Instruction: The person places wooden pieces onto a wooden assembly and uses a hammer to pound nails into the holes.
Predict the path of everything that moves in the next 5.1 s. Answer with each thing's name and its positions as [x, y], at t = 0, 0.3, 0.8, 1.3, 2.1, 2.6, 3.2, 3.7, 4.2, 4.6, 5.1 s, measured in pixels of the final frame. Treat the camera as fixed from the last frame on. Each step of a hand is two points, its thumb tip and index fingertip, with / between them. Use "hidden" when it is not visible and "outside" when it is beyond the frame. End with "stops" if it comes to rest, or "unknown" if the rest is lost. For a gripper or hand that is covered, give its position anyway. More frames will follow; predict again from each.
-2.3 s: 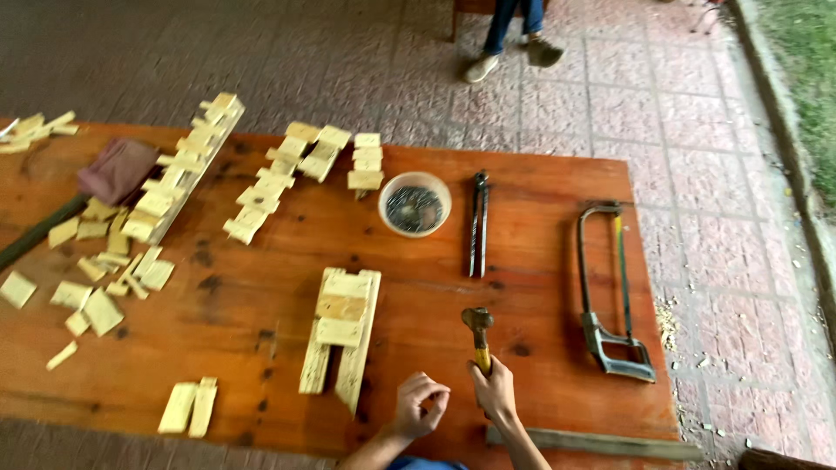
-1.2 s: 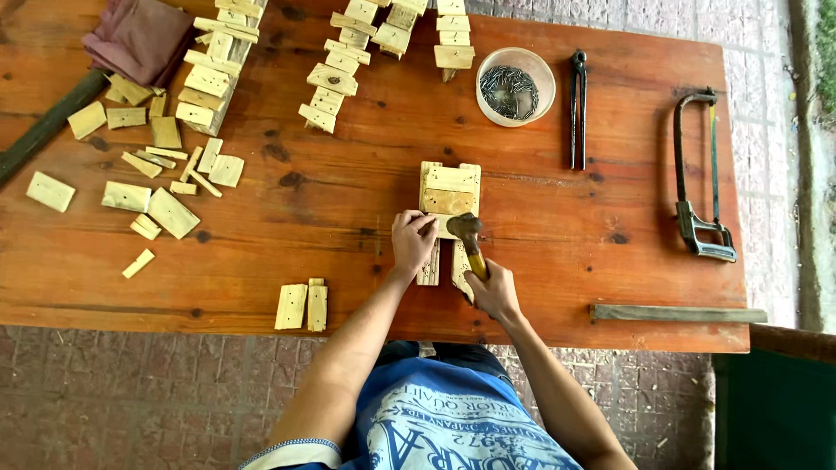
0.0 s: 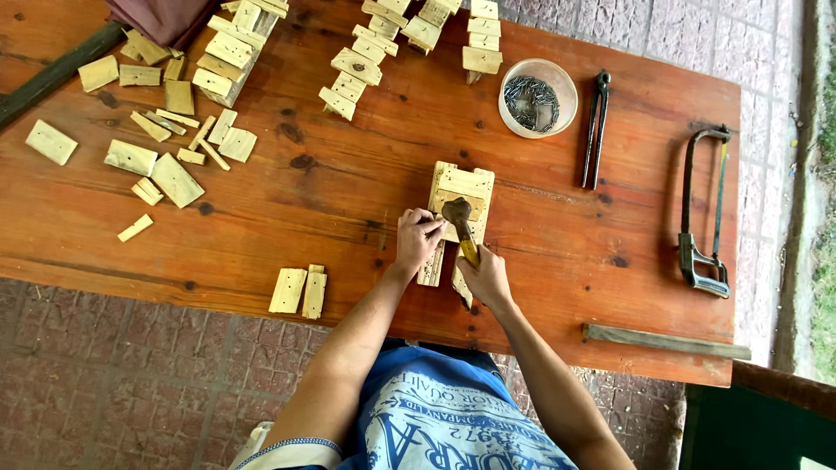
yellow-handled ball-peen hammer: [464, 232] [465, 234] [462, 240] [461, 241] [516, 276] [618, 236] [652, 171] [648, 147] [645, 159] stops
left hand: [444, 223]/[444, 224] [445, 223]/[445, 224] [444, 224]/[443, 223] [445, 223]/[444, 222] [448, 218]/[449, 215] [598, 249]/[600, 248] [648, 210]/[641, 210] [655, 204]/[643, 208] [620, 218]/[623, 223] [543, 245]/[549, 246] [446, 270]/[455, 273]
right hand: [460, 262]/[471, 266] [462, 263]/[472, 267] [459, 264]/[468, 270] [456, 270]/[464, 274] [512, 305]/[508, 309] [610, 261]/[610, 254] [641, 193]/[653, 183] [633, 170]/[653, 159] [627, 205]/[636, 193] [554, 254]/[547, 247] [484, 266]/[480, 262]

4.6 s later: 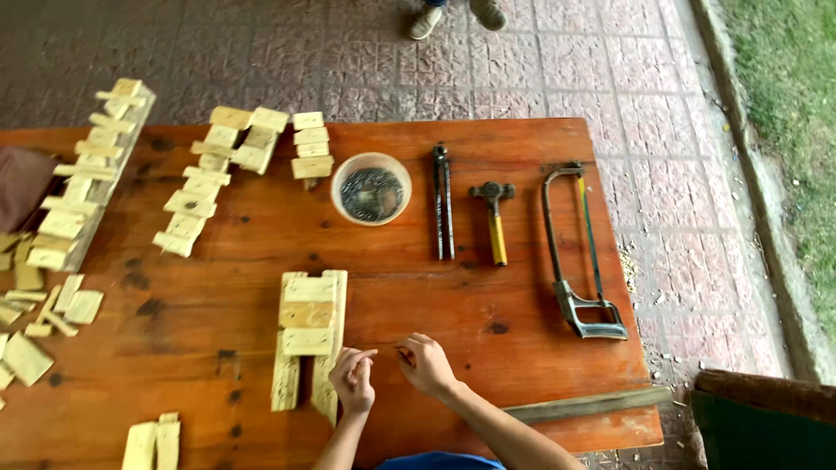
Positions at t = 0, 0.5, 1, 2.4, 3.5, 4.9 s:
pale wooden slat with holes: [140, 446] [140, 446] [140, 446] [150, 397] [303, 373] [306, 366]
left hand: [363, 357]/[377, 353] [262, 412]/[279, 410] outside [121, 432]/[114, 415] [272, 392]/[277, 376] [305, 395]/[308, 388]
right hand: [400, 354]/[392, 347] [326, 386]/[324, 382] [209, 422]/[207, 415] [179, 394]/[175, 375] [329, 389]/[331, 369] [347, 376]/[354, 363]

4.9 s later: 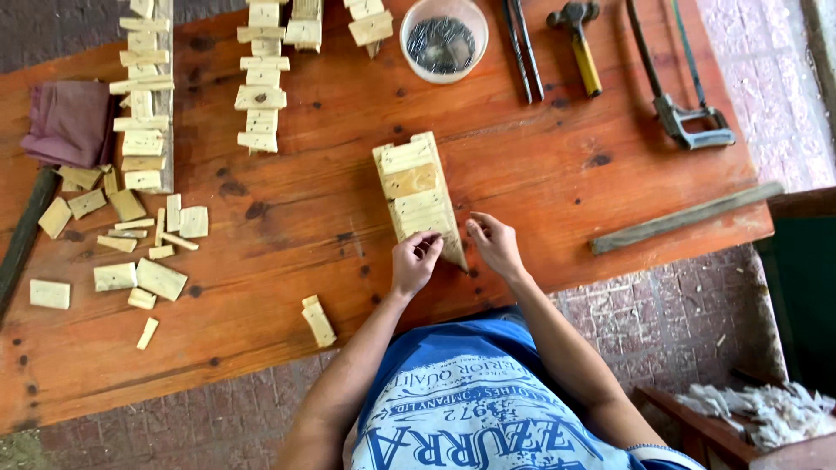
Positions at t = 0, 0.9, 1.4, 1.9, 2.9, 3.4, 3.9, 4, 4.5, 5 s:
small metal nail: hidden hidden hidden hidden [505, 119] [481, 172] [457, 225] [450, 223] [440, 216] [435, 216]
left hand: [442, 241]/[441, 236] [501, 148]/[497, 140] [476, 123]/[476, 122] [474, 122]/[478, 125] [493, 137]/[498, 136] [484, 227]/[482, 224] [451, 252]/[438, 231] stops
right hand: [470, 223]/[470, 213] [525, 157]/[519, 148] [483, 92]/[478, 88] [441, 54]/[439, 56] [506, 125]/[502, 122] [507, 206]/[507, 201] [457, 229]/[457, 222] [451, 226]/[452, 221] [440, 217]/[438, 213] [434, 222]/[434, 220]

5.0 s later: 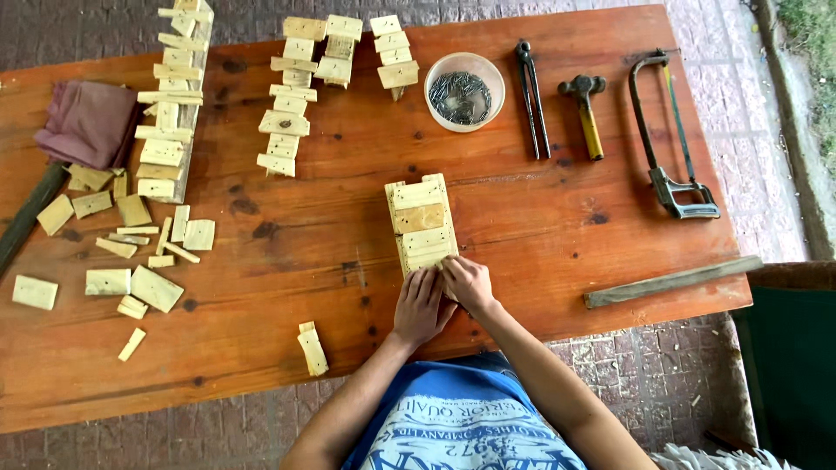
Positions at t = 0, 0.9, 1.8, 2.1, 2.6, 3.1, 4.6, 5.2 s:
yellow-handled ball-peen hammer: [587, 115] [587, 115] [587, 115] [588, 108] [595, 105] [581, 178] [474, 277] [467, 278]
left hand: [457, 303]/[444, 272] [494, 301]/[501, 274] [600, 180]/[595, 169] [605, 176]/[597, 167] [603, 172]/[599, 166] [587, 237]/[584, 235] [443, 264]/[440, 265] [446, 268]/[436, 267]
right hand: [441, 267]/[442, 265] [502, 270]/[499, 266] [605, 152]/[615, 144] [572, 136]/[592, 128] [594, 127]/[601, 133] [577, 203]/[584, 210] [482, 305]/[484, 295] [478, 309]/[483, 298]

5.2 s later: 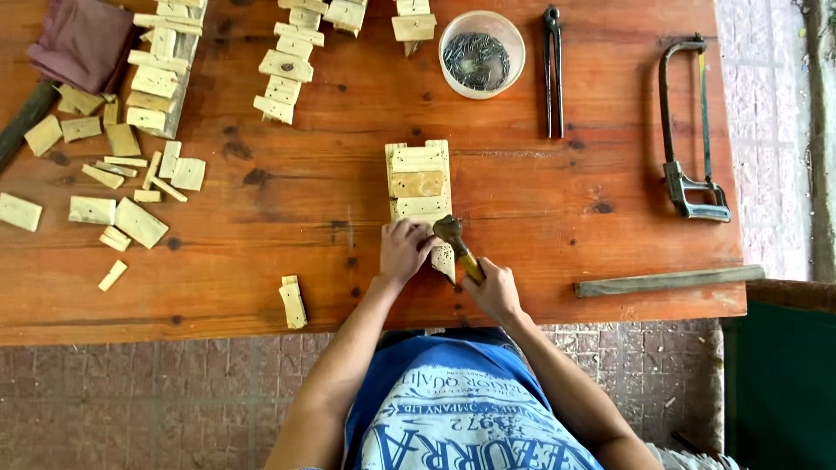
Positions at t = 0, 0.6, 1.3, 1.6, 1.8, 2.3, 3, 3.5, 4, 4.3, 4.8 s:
yellow-handled ball-peen hammer: [460, 249] [463, 244] [459, 246] [453, 252] [467, 256] [495, 253] [533, 227] [594, 179] [604, 134] [599, 129] [603, 116]
left hand: [439, 236]/[430, 234] [429, 246]/[417, 230] [428, 245]/[417, 230] [427, 244]/[417, 232] [432, 241]/[421, 230] [444, 227]/[440, 227] [517, 235]/[518, 223] [583, 186]/[576, 172] [598, 169]/[589, 154] [596, 166]/[588, 152] [587, 157]/[586, 146]
right hand: [467, 281]/[473, 272] [467, 274]/[472, 266] [464, 276]/[474, 273] [462, 281]/[472, 276] [465, 285]/[473, 277] [494, 280]/[500, 276] [534, 261]/[531, 247] [594, 205]/[607, 189] [598, 161]/[616, 143] [593, 155]/[611, 137] [596, 140]/[614, 121]

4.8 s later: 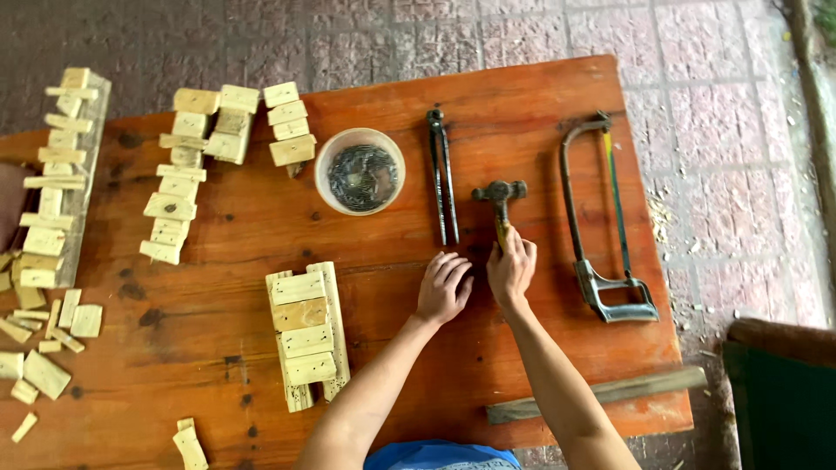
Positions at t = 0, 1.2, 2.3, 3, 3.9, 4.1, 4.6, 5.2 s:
small metal nail: hidden hidden [354, 209] [362, 370] [321, 384] [297, 387] [296, 374] [293, 375]
left hand: [473, 276]/[471, 263] [376, 244]/[364, 237] [378, 244]/[367, 238] [281, 405]/[285, 392] [292, 398]/[276, 362] [294, 393]/[281, 359] [296, 391]/[278, 363] [294, 391]/[276, 364]
right hand: [496, 243]/[508, 225] [355, 197]/[352, 196] [358, 213]/[350, 211] [364, 378]/[360, 373] [322, 391]/[319, 386] [299, 388]/[298, 386] [299, 374]/[296, 375] [293, 380]/[290, 378]

